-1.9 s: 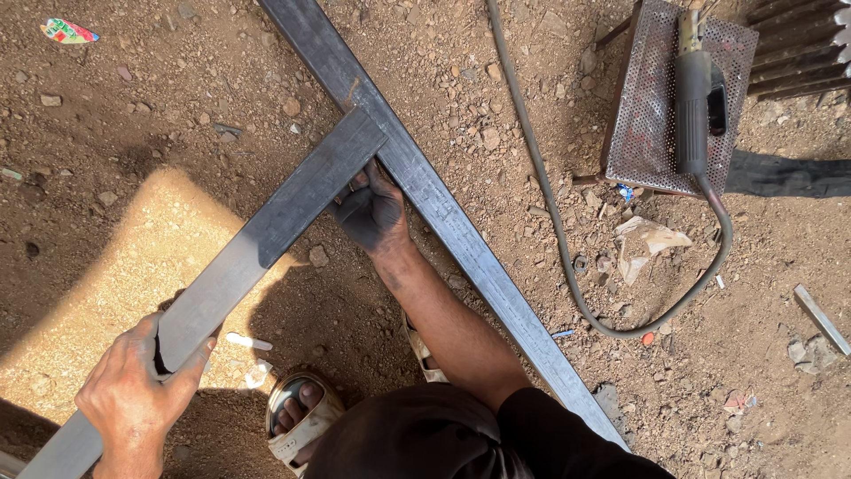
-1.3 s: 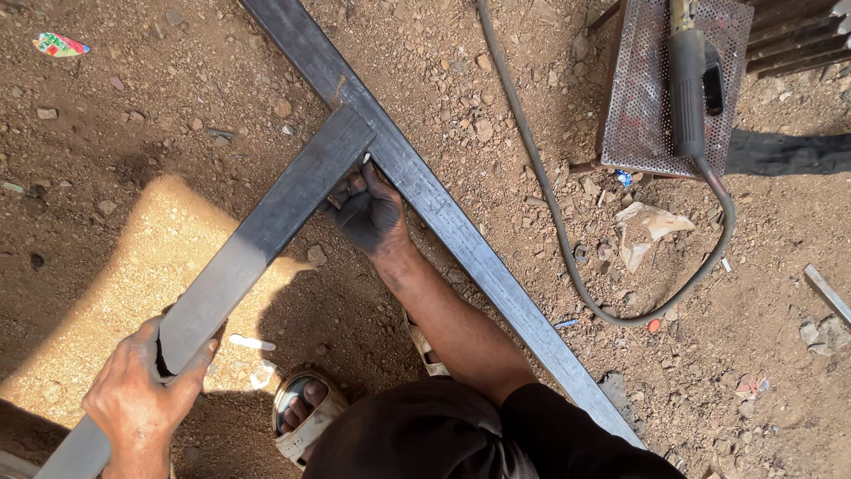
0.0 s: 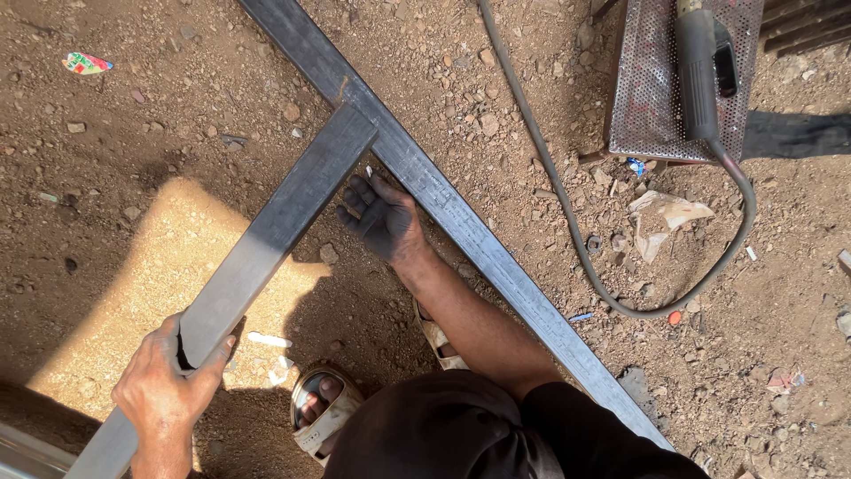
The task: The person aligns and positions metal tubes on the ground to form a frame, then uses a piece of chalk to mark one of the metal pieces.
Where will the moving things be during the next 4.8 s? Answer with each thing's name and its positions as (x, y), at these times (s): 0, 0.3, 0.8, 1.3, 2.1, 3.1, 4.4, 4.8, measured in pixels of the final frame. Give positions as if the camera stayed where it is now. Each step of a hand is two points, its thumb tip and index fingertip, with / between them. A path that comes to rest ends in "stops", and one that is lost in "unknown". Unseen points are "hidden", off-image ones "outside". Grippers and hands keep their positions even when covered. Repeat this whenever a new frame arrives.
shorter rectangular steel tube: (226, 293) (224, 292) (224, 272) (212, 271) (203, 269) (229, 276) (236, 289) (240, 313)
small white chalk piece: (368, 172) (353, 179) (345, 178) (335, 178) (328, 178) (349, 160) (384, 165) (382, 186)
left hand: (225, 340)/(173, 317) (226, 346)/(169, 318) (221, 354)/(177, 320) (212, 360)/(178, 321) (205, 364)/(181, 323) (222, 357)/(176, 319) (213, 321)/(188, 297) (201, 332)/(201, 310)
right hand: (373, 177)/(369, 181) (364, 185)/(345, 178) (360, 186)/(339, 181) (353, 187)/(332, 178) (348, 189)/(329, 175) (355, 171)/(341, 168) (390, 167)/(382, 173) (389, 189)/(379, 193)

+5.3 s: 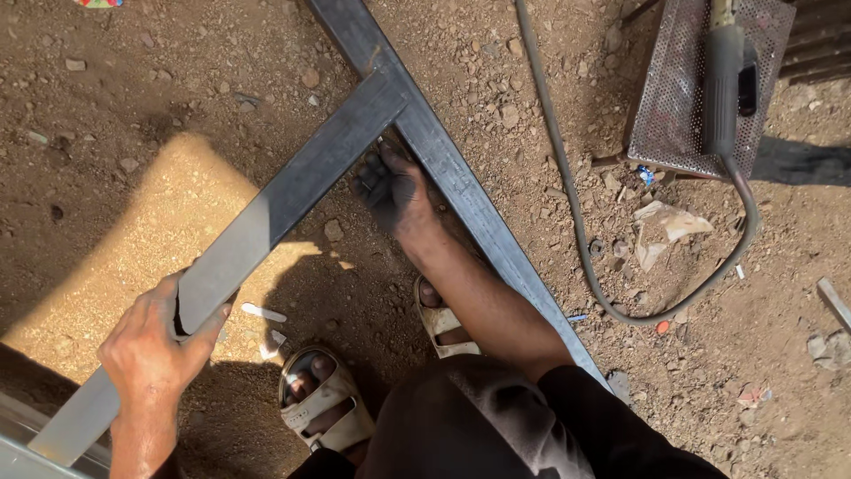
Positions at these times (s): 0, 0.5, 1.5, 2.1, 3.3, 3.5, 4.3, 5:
shorter rectangular steel tube: (226, 262) (231, 264) (235, 262) (225, 265) (225, 249) (232, 251) (243, 259) (265, 258)
small white chalk piece: (380, 140) hidden hidden (386, 138) (381, 225) (391, 220) (437, 74) (422, 98)
left hand: (222, 306)/(175, 278) (228, 312)/(174, 283) (225, 314)/(175, 289) (217, 313)/(167, 288) (194, 301)/(190, 274) (229, 295)/(183, 265) (260, 288)/(235, 241) (283, 287)/(263, 227)
right hand: (385, 149)/(379, 152) (378, 135)/(363, 132) (388, 136)/(364, 126) (390, 142)/(372, 131) (393, 230)/(379, 225) (404, 223)/(395, 219) (456, 72)/(445, 69) (436, 99)/(428, 95)

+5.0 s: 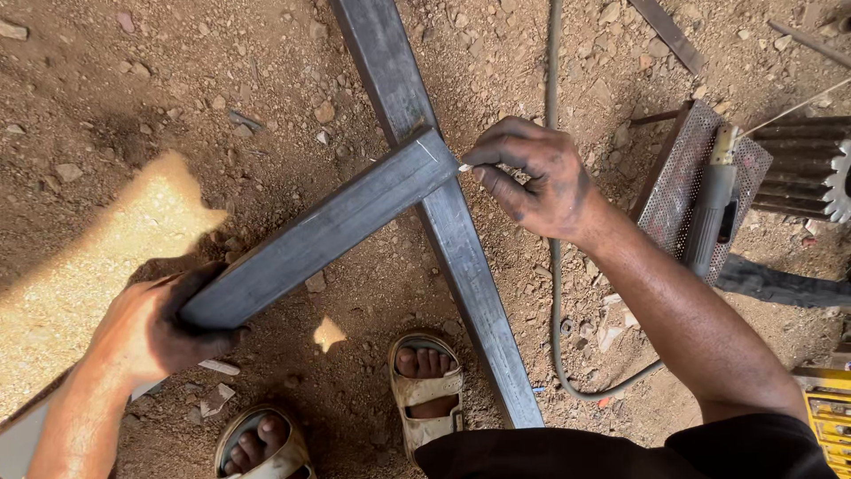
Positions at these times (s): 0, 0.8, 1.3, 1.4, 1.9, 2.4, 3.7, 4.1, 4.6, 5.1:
shorter rectangular steel tube: (219, 303) (233, 305) (234, 303) (234, 304) (235, 303) (229, 304) (236, 300) stops
left hand: (240, 342)/(220, 262) (245, 346)/(227, 267) (253, 338)/(241, 262) (253, 339)/(239, 262) (249, 344)/(235, 267) (245, 345)/(234, 273) (251, 332)/(244, 258) (261, 334)/(248, 258) (253, 334)/(247, 267) (260, 333)/(250, 264)

